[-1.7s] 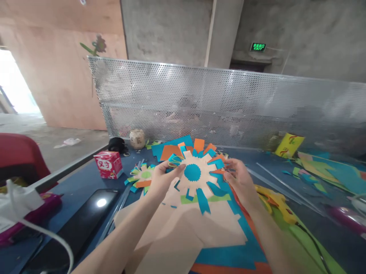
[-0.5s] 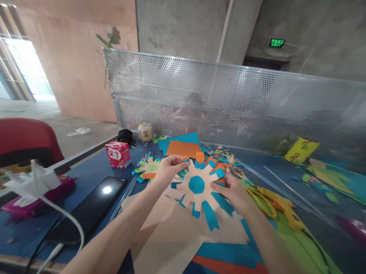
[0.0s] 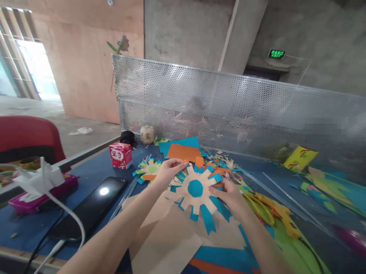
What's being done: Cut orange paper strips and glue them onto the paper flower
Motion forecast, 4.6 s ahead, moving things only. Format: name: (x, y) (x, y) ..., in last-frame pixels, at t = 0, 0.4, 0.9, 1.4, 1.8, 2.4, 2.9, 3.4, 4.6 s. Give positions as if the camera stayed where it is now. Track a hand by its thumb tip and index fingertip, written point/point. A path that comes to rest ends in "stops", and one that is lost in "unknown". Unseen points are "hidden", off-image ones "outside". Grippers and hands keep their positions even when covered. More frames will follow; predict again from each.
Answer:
beige paper flower with blue center: (196, 188) (209, 175) (224, 164) (210, 174) (207, 174) (197, 181) (210, 171) (224, 163) (232, 162)
orange paper strip: (149, 177) (149, 177) (149, 177) (159, 170) (170, 163) (174, 158) (180, 169) hidden hidden
left hand: (188, 162)/(186, 165) (179, 155)/(178, 158) (168, 167)/(167, 162) (173, 167)/(172, 167) (170, 150)/(167, 150) (181, 158)/(180, 162) (182, 173)/(181, 175) (225, 263)/(216, 205) outside/(244, 254)
right hand: (208, 186)/(208, 180) (221, 178)/(222, 173) (236, 172)/(238, 170) (224, 178)/(223, 174) (219, 180)/(219, 176) (210, 185)/(211, 177) (221, 178)/(222, 174) (236, 172)/(239, 169) (243, 170)/(243, 167)

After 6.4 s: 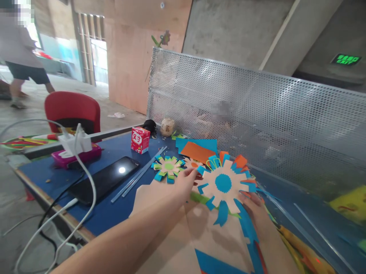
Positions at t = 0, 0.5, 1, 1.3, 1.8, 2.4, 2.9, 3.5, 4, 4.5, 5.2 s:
beige paper flower with blue center: (223, 183) (220, 187) (216, 190) (213, 190) (213, 189) (210, 192) (215, 188) (219, 185) (219, 186) stops
orange paper strip: (200, 170) (189, 162) (186, 165) (184, 165) (185, 172) (184, 159) (188, 161) (193, 157) stops
left hand: (200, 170)/(202, 173) (179, 175)/(181, 177) (198, 164)/(198, 165) (198, 167)/(196, 164) (185, 165)/(191, 170) (183, 171)/(185, 170) (194, 162)/(192, 164) (198, 161)/(196, 164) (199, 161)/(197, 165) (202, 162)/(204, 167) (202, 160)/(203, 166)
right hand: (238, 193)/(237, 183) (234, 194)/(233, 183) (230, 194)/(229, 184) (228, 195)/(226, 185) (228, 193)/(226, 187) (227, 194)/(224, 186) (231, 192)/(230, 184) (235, 190)/(235, 183) (235, 190)/(237, 183) (237, 191)/(239, 184) (238, 193)/(239, 185)

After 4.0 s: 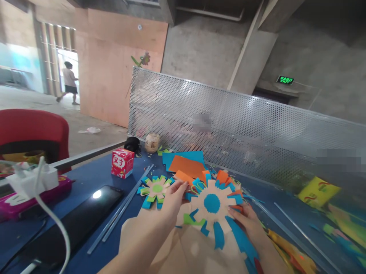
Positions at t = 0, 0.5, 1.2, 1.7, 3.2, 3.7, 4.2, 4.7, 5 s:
beige paper flower with blue center: (212, 203) (214, 204) (214, 206) (213, 207) (210, 215) (209, 214) (212, 209) (210, 205) (210, 206)
orange paper strip: (184, 177) (185, 178) (185, 176) (185, 174) (184, 181) (183, 183) (186, 182) (175, 180) (177, 182)
left hand: (190, 181)/(189, 185) (194, 182)/(195, 187) (193, 181)/(195, 186) (192, 182)/(193, 182) (198, 184)/(197, 186) (197, 184)/(196, 187) (187, 178)/(191, 178) (190, 185)/(188, 182) (194, 183)/(193, 188)
right hand: (228, 206)/(228, 197) (230, 207)/(230, 199) (230, 209)/(230, 200) (229, 209)/(228, 198) (227, 214)/(223, 203) (227, 214)/(223, 204) (228, 209)/(225, 200) (227, 208)/(224, 199) (225, 208)/(223, 200)

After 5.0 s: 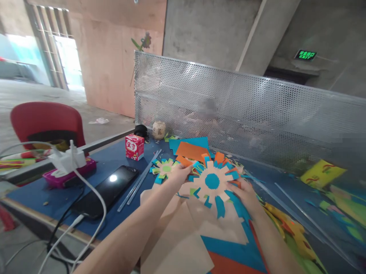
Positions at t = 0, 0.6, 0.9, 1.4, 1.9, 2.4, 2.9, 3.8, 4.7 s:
beige paper flower with blue center: (212, 181) (215, 176) (219, 175) (218, 176) (211, 178) (211, 179) (214, 181) stops
left hand: (198, 162)/(197, 167) (191, 162)/(192, 161) (188, 161)/(189, 159) (195, 162)/(195, 162) (206, 171)/(203, 166) (204, 171)/(200, 167) (196, 163)/(196, 161) (199, 166)/(194, 158) (195, 164)/(195, 160)
right hand: (226, 182)/(224, 176) (228, 179)/(228, 176) (234, 176)/(235, 173) (234, 180)/(231, 177) (230, 179)/(226, 176) (227, 188)/(224, 179) (228, 186)/(227, 178) (228, 185)/(228, 182) (228, 184)/(228, 182)

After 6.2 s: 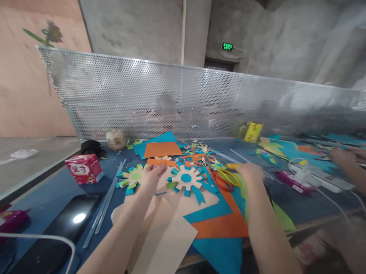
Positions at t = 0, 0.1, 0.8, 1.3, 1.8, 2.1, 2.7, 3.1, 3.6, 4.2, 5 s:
beige paper flower with blue center: (186, 178) (186, 178) (186, 178) (186, 178) (186, 178) (186, 178) (186, 178) (186, 178) (186, 178) (186, 178) (180, 183)
orange paper strip: (161, 162) (161, 162) (168, 164) (168, 164) (168, 164) (168, 164) (168, 164) (168, 163) (166, 162) (165, 162) (163, 162)
yellow hot glue gun: (236, 167) (237, 160) (199, 157) (197, 158) (197, 157) (198, 157) (199, 156) (199, 157) (230, 157) (247, 174) (247, 174)
right hand: (236, 167)/(242, 167) (236, 162)/(244, 161) (202, 163)/(207, 158) (202, 163)/(206, 160) (201, 163)/(205, 160) (201, 162)/(206, 159) (203, 161)/(207, 159) (203, 163)/(206, 160) (230, 160)/(233, 163) (200, 170)/(203, 171) (190, 172)/(197, 162)

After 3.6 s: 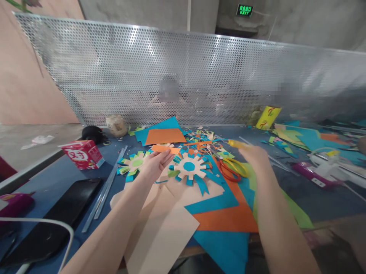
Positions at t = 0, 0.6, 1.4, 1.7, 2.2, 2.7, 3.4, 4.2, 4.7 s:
beige paper flower with blue center: (189, 166) (189, 166) (181, 171) (187, 163) (191, 182) (183, 184) (169, 196) (156, 215) (164, 202)
orange paper strip: (166, 149) (165, 149) (162, 148) (142, 143) (151, 147) (148, 148) (146, 149) (151, 149) (144, 146)
yellow hot glue gun: (238, 145) (256, 163) stops
left hand: (168, 151)/(166, 150) (169, 151)/(166, 148) (167, 150)/(164, 148) (149, 144)/(145, 144) (157, 147)/(153, 145) (153, 148)/(149, 146) (152, 148)/(148, 147) (155, 149)/(151, 147) (149, 146)/(145, 146)
right hand: (238, 148)/(242, 151) (203, 158)/(207, 159) (193, 160)/(200, 149) (202, 152)/(208, 139) (202, 161)/(203, 153) (203, 157)/(200, 157) (185, 175)/(185, 175) (170, 189)/(170, 176) (176, 181)/(178, 169)

